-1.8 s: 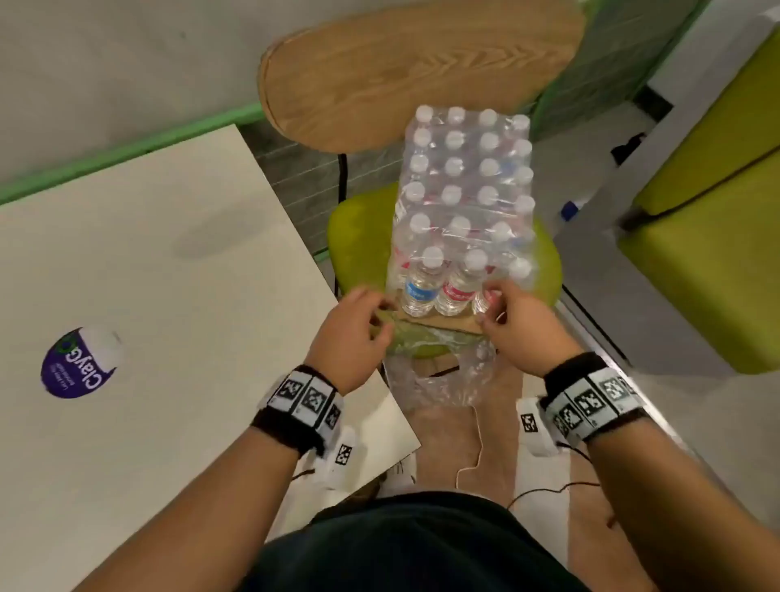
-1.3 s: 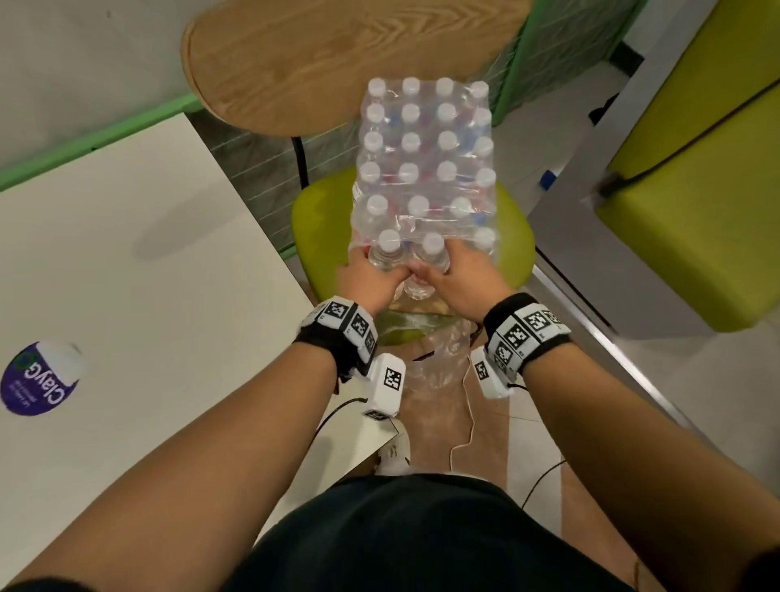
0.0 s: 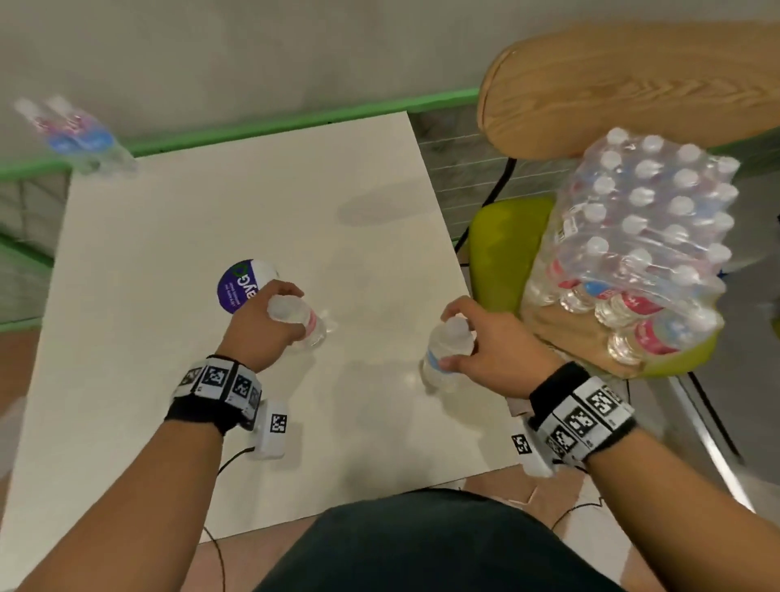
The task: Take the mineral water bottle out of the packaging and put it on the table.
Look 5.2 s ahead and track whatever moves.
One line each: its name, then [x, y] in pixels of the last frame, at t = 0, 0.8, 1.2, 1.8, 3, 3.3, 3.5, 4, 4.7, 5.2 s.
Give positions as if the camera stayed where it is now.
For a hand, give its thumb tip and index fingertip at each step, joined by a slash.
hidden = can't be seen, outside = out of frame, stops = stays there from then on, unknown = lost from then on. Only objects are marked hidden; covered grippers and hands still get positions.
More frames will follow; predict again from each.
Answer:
small water bottle: [299, 320] [275, 303] [281, 296] stops
small water bottle: [446, 354] [331, 289] stops
small water bottle: hidden hidden hidden [604, 287] [592, 345] [509, 338] [408, 353] [250, 354] [253, 312] [253, 320]
small water bottle: [658, 336] [658, 336] [658, 336] [658, 336] [634, 355] [623, 348] [564, 360] [348, 351] [315, 326] [315, 324]
left hand: [304, 331]/[302, 298] [290, 314]/[277, 279] [289, 368]/[271, 353] [557, 381]/[562, 355] [594, 362]/[624, 343] [517, 366]/[528, 325] [414, 363]/[420, 326] [251, 350]/[243, 325] [252, 320]/[240, 289] [229, 321]/[207, 284]
right hand: [440, 364]/[447, 323] [321, 302]/[323, 263] [377, 338]/[382, 322] [647, 371]/[668, 352] [636, 377]/[647, 335] [630, 370]/[627, 327] [570, 379]/[562, 333] [335, 375]/[333, 332] [312, 339]/[298, 303] [362, 331]/[353, 320]

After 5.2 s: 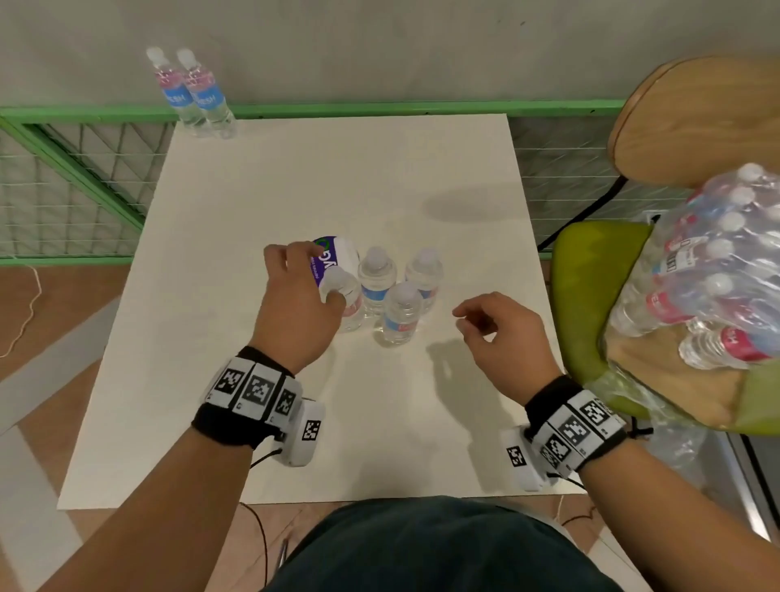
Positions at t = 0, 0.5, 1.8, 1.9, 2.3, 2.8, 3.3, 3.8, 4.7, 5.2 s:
small water bottle: [671, 309] [671, 309] [696, 356] [675, 369] [615, 321] [476, 253] [473, 228] [463, 238] stops
small water bottle: [740, 345] [740, 345] [748, 366] [732, 363] [688, 382] [535, 315] [497, 253] stops
left hand: [334, 293]/[320, 253] [618, 398]/[618, 387] [717, 386]/[711, 353] [687, 402]/[709, 360] [630, 321]/[637, 285] [484, 259]/[492, 236] [467, 248]/[482, 204] [481, 253]/[485, 181] [726, 349]/[699, 338] [744, 320]/[731, 334]
right hand: [462, 327]/[456, 314] [651, 425]/[651, 415] [750, 366]/[755, 360] [734, 376]/[748, 356] [720, 392]/[709, 364] [540, 316]/[546, 288] [514, 253]/[512, 222] [541, 252]/[557, 226] [755, 372]/[757, 374] [749, 360]/[762, 364]

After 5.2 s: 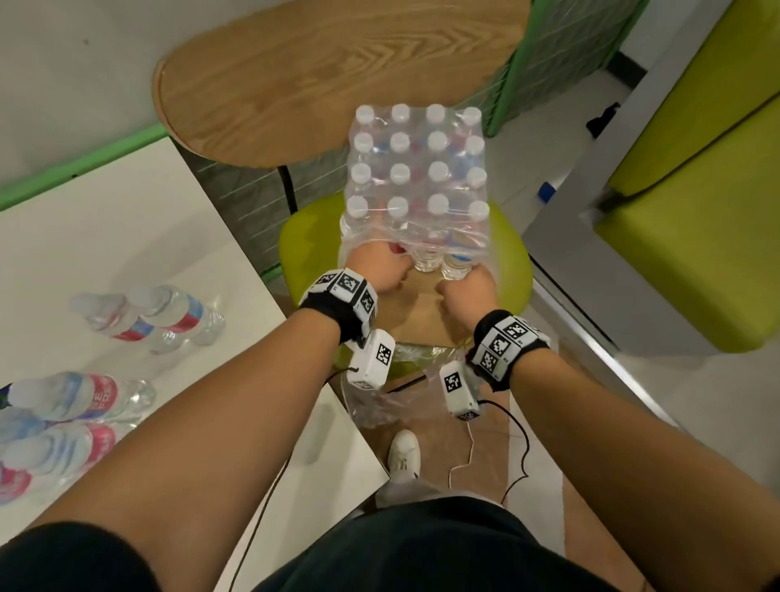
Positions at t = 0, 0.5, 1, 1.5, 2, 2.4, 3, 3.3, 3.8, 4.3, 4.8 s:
small water bottle: [397, 232] [403, 253] [391, 288] [367, 321] [222, 432] outside outside outside outside stops
small water bottle: [433, 236] [433, 236] [439, 295] [444, 340] [339, 391] [42, 543] outside outside outside outside outside
left hand: [412, 258]/[409, 276] [415, 271]/[388, 276] [396, 316]/[385, 302] [381, 327]/[370, 292] [204, 387]/[216, 372] outside outside outside outside outside [344, 397]/[349, 382]
right hand: [439, 286]/[450, 284] [442, 280]/[440, 286] [432, 288]/[434, 299] [434, 313]/[437, 331] [342, 404]/[336, 356] [67, 555]/[73, 471] outside outside outside [94, 543]/[66, 544] [399, 364]/[393, 360]

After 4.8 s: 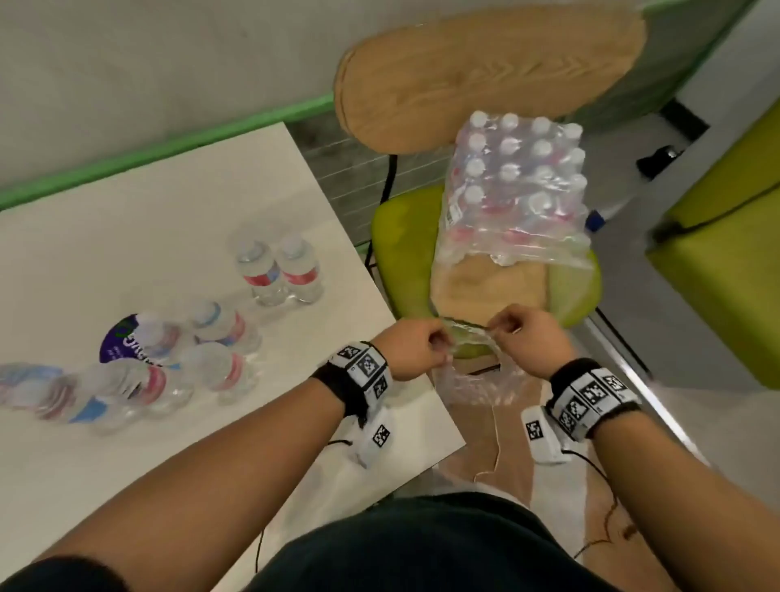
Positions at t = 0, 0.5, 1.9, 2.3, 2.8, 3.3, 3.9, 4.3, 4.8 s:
small water bottle: [466, 220] [466, 220] [447, 319] [285, 323] outside outside [19, 305] [16, 302] [30, 298]
small water bottle: [524, 228] [524, 228] [509, 322] [392, 279] outside [32, 282] [82, 275] [81, 275] hidden
left hand: [449, 356]/[451, 346] [506, 264]/[484, 272] [475, 305]/[460, 276] [276, 325]/[284, 275] outside outside [1, 309]/[1, 273] [15, 305]/outside outside
right hand: [496, 335]/[491, 332] [516, 259]/[516, 273] [493, 298]/[502, 298] [389, 272]/[389, 243] outside outside [58, 277]/[39, 252] [55, 281]/[38, 251] [151, 251]/[137, 229]

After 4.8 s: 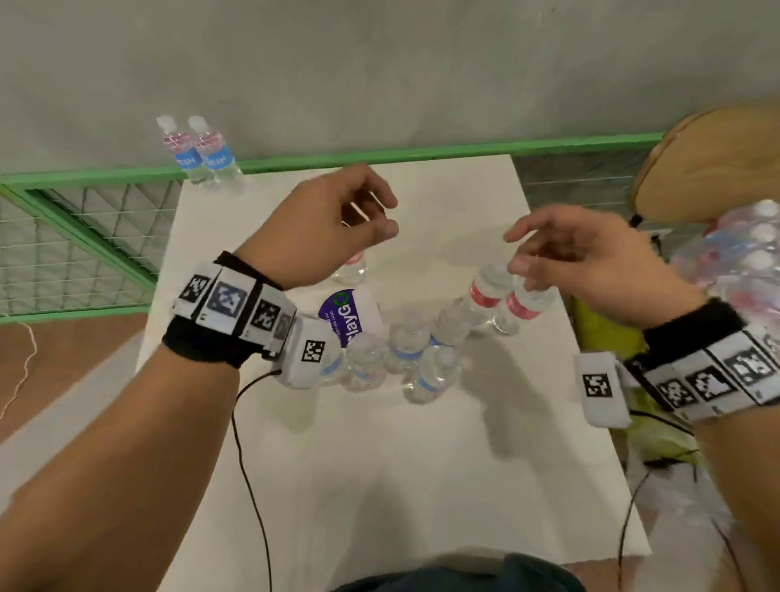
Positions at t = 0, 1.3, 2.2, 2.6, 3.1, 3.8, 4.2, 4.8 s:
small water bottle: hidden outside [766, 338] [764, 397] [615, 434] [254, 428] [249, 360] [261, 326]
small water bottle: hidden outside outside outside outside [371, 449] [311, 384] [304, 359]
left hand: [397, 225]/[391, 206] outside [734, 362]/[708, 356] [751, 440]/[776, 414] [629, 469]/[612, 412] [271, 431]/[258, 401] [263, 367]/[250, 331] [277, 335]/[259, 296]
right hand: [512, 267]/[508, 245] outside outside/[775, 397] outside outside [371, 474]/[354, 439] [305, 398]/[295, 367] [296, 368]/[291, 339]

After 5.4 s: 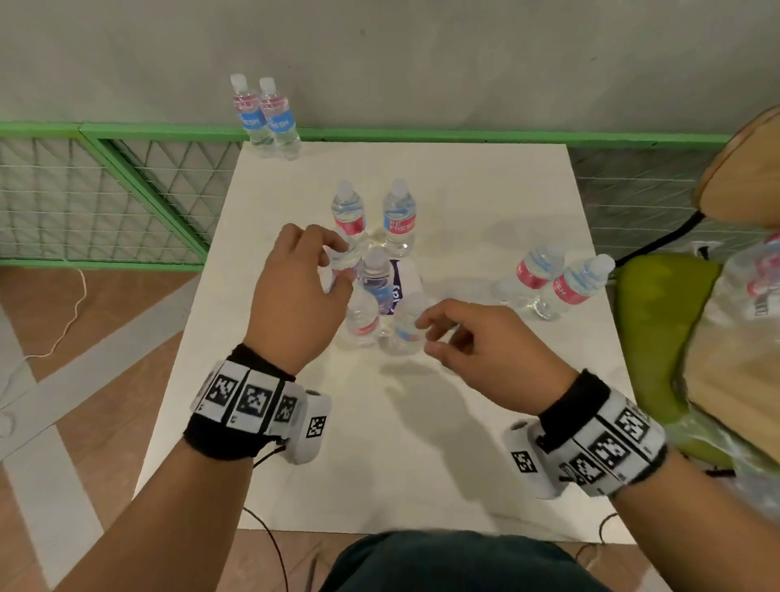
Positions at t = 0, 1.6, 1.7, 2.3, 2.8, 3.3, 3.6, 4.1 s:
small water bottle: outside outside outside outside [760, 401] [594, 344] [592, 297] hidden
small water bottle: outside outside outside outside outside [756, 421] [655, 340] [608, 281]
left hand: [349, 272]/[344, 248] [760, 360]/[756, 335] [741, 373]/[736, 337] [777, 358]/[734, 352] [769, 424]/[729, 395] [576, 371]/[576, 339] [575, 323]/[596, 272] [578, 321]/[570, 255]
right hand: [427, 347]/[418, 331] outside outside outside outside [726, 399]/[705, 393] [621, 347]/[635, 319] [584, 299]/[589, 240]

